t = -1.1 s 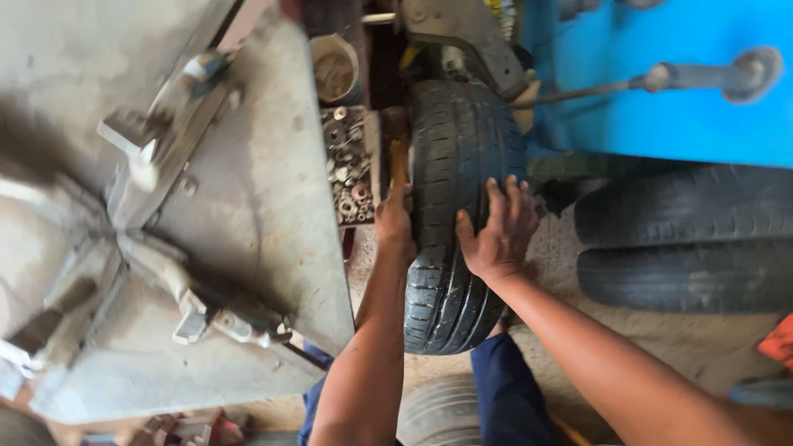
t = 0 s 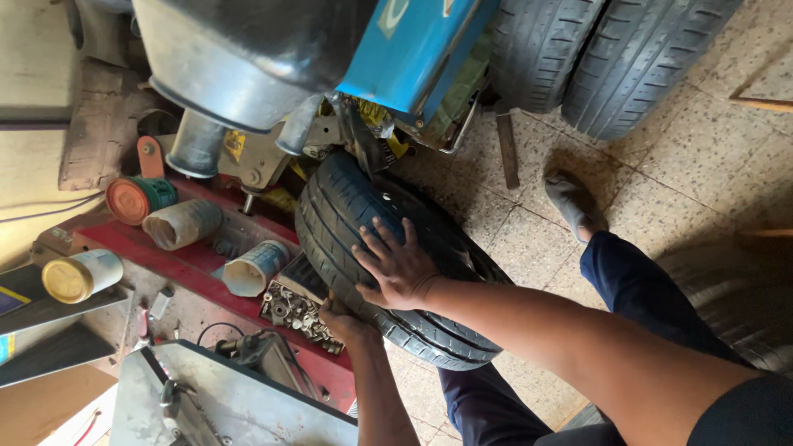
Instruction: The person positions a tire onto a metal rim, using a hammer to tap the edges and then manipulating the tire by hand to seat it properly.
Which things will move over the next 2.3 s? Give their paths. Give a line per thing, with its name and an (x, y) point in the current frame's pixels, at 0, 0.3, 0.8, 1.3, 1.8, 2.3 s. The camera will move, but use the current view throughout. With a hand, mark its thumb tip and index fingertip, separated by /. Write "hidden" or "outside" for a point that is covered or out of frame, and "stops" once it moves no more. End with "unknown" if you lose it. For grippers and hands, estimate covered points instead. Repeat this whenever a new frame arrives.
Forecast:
black car tire on metal rim: (399, 263) (399, 264) (384, 266) (362, 274) stops
wooden-handled hammer: hidden hidden hidden (333, 291) (328, 267) (324, 274)
left hand: (326, 302)/(338, 277) (328, 301)/(343, 276) (333, 299)/(346, 279) (328, 311)/(341, 292) (339, 282)/(364, 277) (333, 286)/(358, 279)

